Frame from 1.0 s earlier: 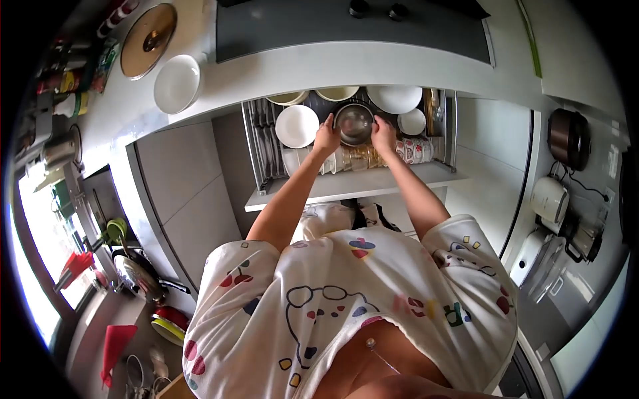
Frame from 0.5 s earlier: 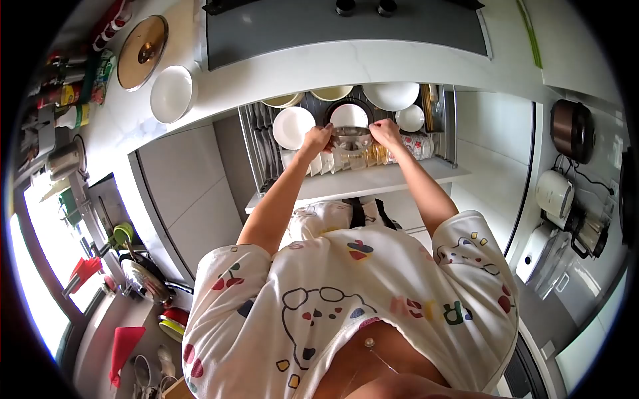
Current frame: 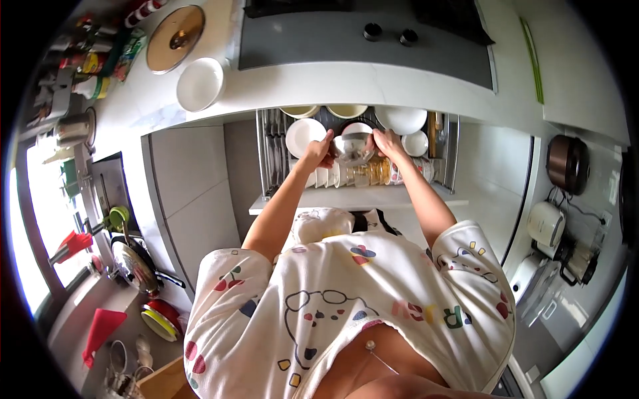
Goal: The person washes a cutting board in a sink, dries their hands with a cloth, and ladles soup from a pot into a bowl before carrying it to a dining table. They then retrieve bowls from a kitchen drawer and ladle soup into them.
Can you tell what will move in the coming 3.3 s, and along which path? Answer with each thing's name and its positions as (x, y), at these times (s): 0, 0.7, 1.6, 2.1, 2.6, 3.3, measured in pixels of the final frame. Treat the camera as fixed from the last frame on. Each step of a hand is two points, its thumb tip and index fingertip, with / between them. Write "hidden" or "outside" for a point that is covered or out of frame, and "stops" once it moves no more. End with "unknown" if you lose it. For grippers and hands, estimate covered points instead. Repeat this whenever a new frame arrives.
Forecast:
stainless steel bowl: (353, 148) (277, 47) (281, 37) stops
white ceramic bowl: (201, 85) (201, 85) (203, 87) (202, 63) outside outside
left hand: (332, 130)/(332, 155) (246, 52)/(247, 53) (190, 99)/(192, 105) (183, 85)/(182, 66) outside outside
right hand: (375, 132)/(372, 144) (304, 36)/(303, 27) outside outside outside outside

